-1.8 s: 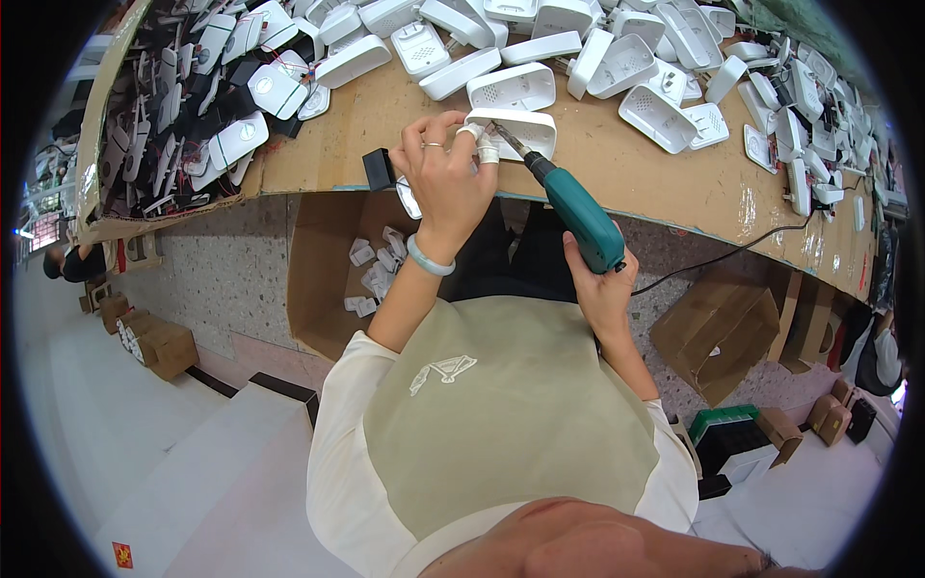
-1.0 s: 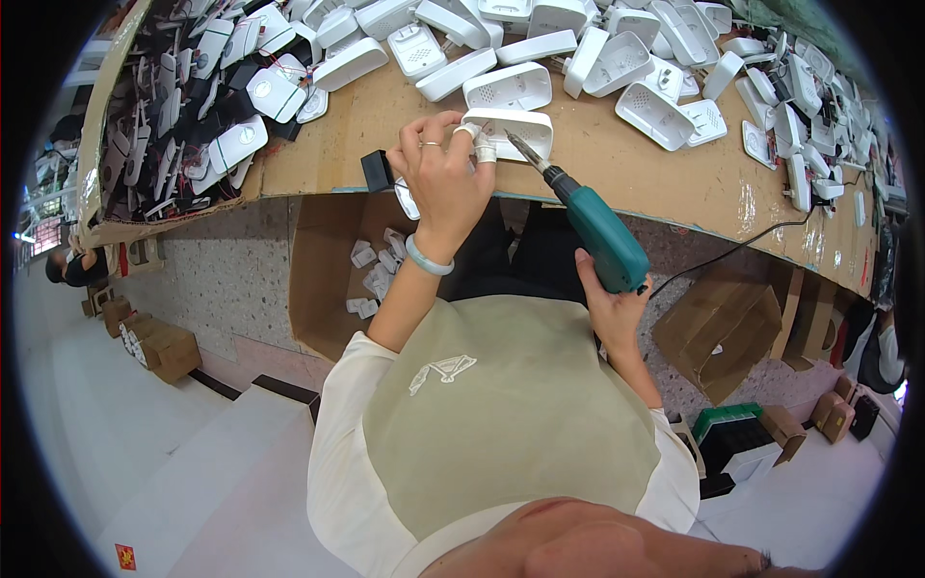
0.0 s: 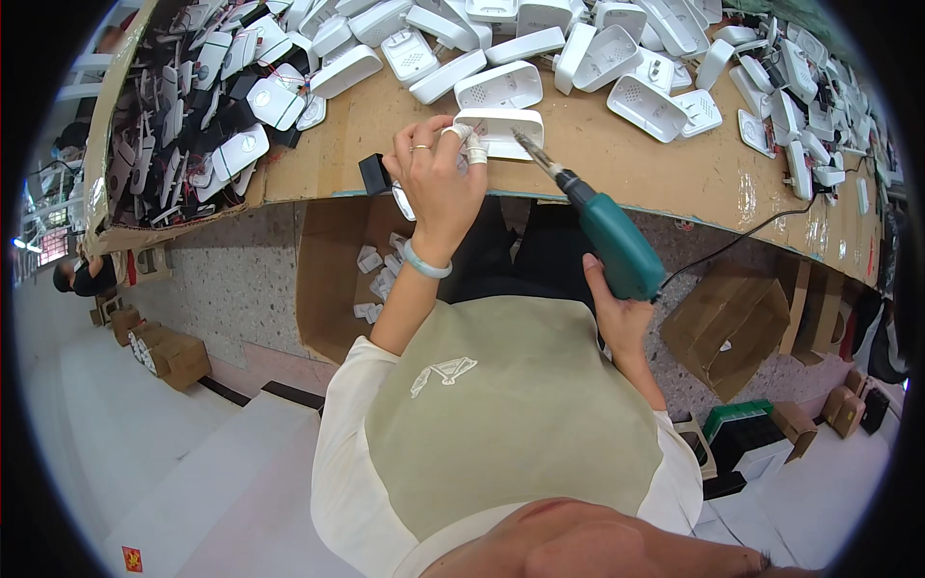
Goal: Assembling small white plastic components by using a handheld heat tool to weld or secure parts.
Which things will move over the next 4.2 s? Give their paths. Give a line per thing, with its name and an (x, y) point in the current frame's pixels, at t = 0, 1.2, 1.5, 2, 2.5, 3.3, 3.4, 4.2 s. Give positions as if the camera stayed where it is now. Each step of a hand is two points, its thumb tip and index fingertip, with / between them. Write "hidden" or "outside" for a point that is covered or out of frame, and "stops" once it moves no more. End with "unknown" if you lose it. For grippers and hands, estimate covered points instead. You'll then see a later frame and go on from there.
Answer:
green soldering gun: (616, 241) (572, 211) (575, 212) (618, 245) (657, 239) (667, 223) (667, 222) (688, 232)
white plastic housing shell: (499, 133) (501, 134) (500, 132) (498, 135) (497, 133) (497, 132) (497, 131) (466, 124)
white faceplate with wired black box: (400, 199) (402, 200) (402, 198) (400, 200) (402, 197) (402, 197) (402, 198) (450, 182)
left hand: (472, 147)/(465, 135) (473, 149)/(467, 137) (475, 147)/(465, 133) (473, 150)/(465, 135) (468, 151)/(461, 137) (472, 148)/(465, 140) (472, 148)/(465, 138) (444, 151)/(431, 149)
right hand: (588, 257)/(597, 249) (563, 232)/(570, 216) (565, 237)/(573, 215) (589, 261)/(598, 251) (617, 248)/(630, 244) (627, 236)/(640, 231) (628, 233)/(640, 229) (638, 239)/(664, 220)

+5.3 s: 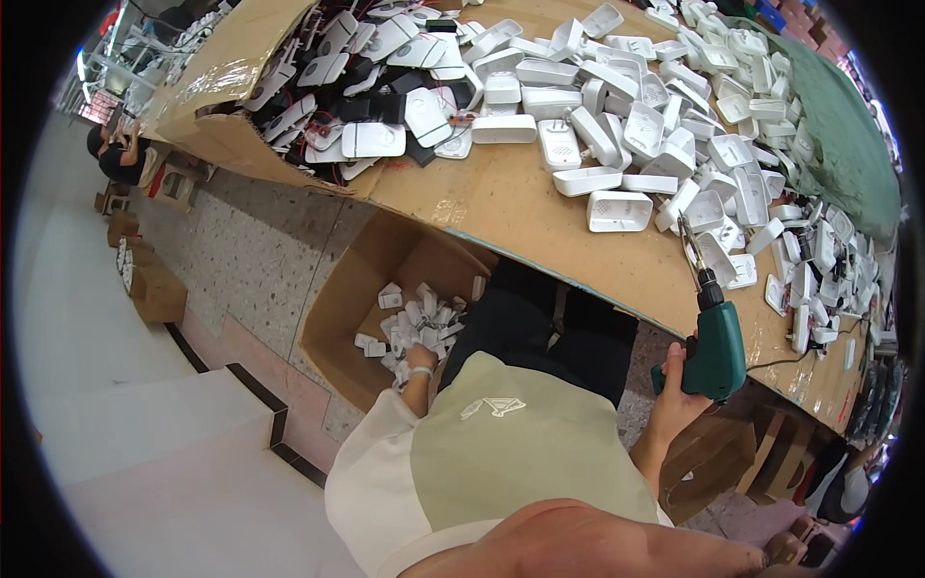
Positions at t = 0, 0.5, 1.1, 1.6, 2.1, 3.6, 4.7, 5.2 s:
green soldering gun: (714, 347) (719, 357) (710, 350) (708, 355) (703, 356) (662, 303) (662, 318) (659, 317)
white faceplate with wired black box: hidden hidden (471, 160) (541, 210) (554, 221) (545, 247) stops
white faceplate with round gray button: (428, 116) (431, 124) (434, 134) (483, 178) (495, 191) stops
left hand: (429, 348)/(421, 343) (447, 91)/(435, 85) (466, 164)/(457, 154) (545, 238)/(547, 230) (582, 238)/(557, 190) (613, 226)/(608, 219) (608, 241)/(612, 229) (608, 242)/(611, 231)
right hand: (676, 345)/(697, 335) (681, 351)/(703, 339) (672, 345)/(696, 334) (667, 347)/(686, 343) (667, 350)/(683, 344) (650, 322)/(661, 314) (649, 335)/(658, 330) (647, 332)/(656, 328)

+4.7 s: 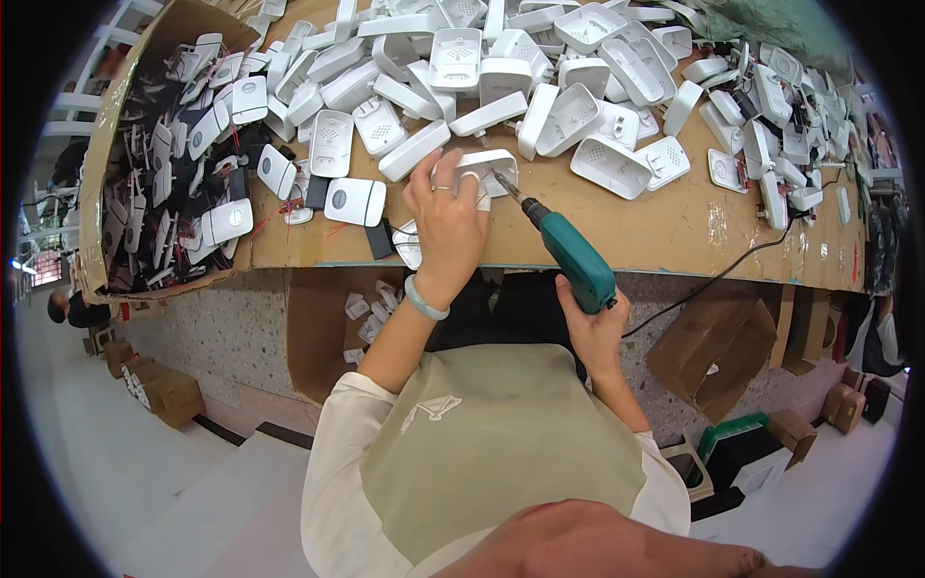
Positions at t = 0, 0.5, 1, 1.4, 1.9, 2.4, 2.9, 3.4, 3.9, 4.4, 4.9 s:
green soldering gun: (572, 256) (569, 256) (571, 254) (567, 255) (570, 255) (569, 256) (570, 255) (602, 278) (603, 282) (593, 276) (569, 255)
left hand: (475, 198)/(471, 187) (476, 200)/(471, 189) (477, 203)/(473, 188) (477, 202)/(473, 187) (478, 201)/(473, 188) (474, 207)/(471, 191) (474, 204)/(472, 191) (475, 195)/(467, 188) (468, 224)/(454, 198) (461, 210)/(464, 191) (461, 189)/(462, 180)
right hand: (564, 281)/(573, 271) (561, 278)/(570, 270) (562, 278)/(571, 269) (560, 279)/(570, 268) (561, 281)/(573, 270) (560, 280)/(573, 268) (560, 280)/(572, 270) (579, 299)/(588, 290) (579, 305)/(588, 300) (572, 296)/(580, 290) (555, 278)/(567, 267)

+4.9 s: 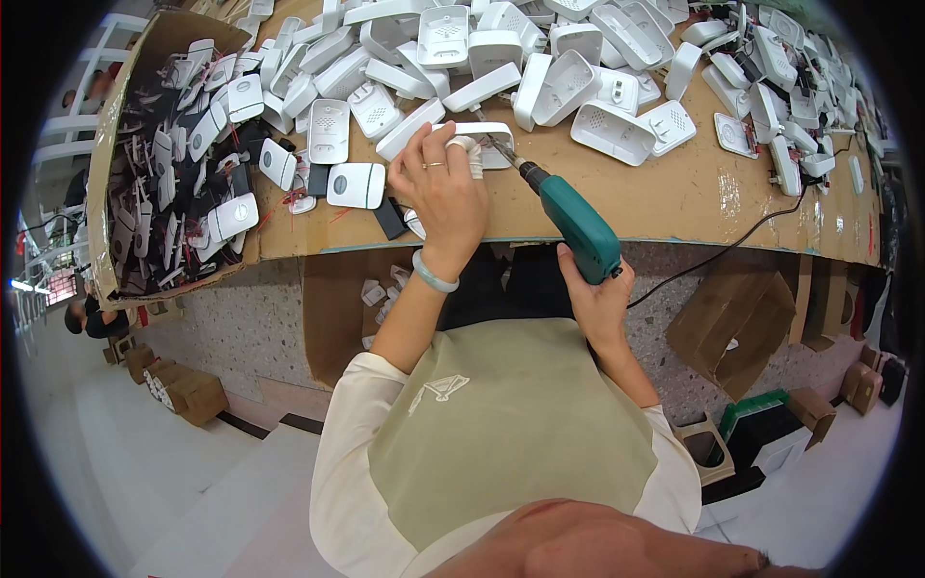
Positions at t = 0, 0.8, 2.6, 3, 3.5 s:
green soldering gun: (577, 224) (574, 222) (612, 247) (629, 251) (682, 249)
white plastic housing shell: (471, 146) (474, 146) (472, 145) (469, 145) (334, 285)
white faceplate with wired black box: (412, 221) (415, 222) (418, 222) (412, 224) (374, 318)
left hand: (462, 163)/(462, 154) (463, 161)/(463, 152) (469, 158)/(464, 149) (468, 160)/(458, 153) (333, 299)/(341, 262)
right hand: (564, 249)/(575, 236) (563, 245)/(574, 235) (587, 268)/(594, 264) (597, 271)/(607, 265) (631, 263)/(656, 237)

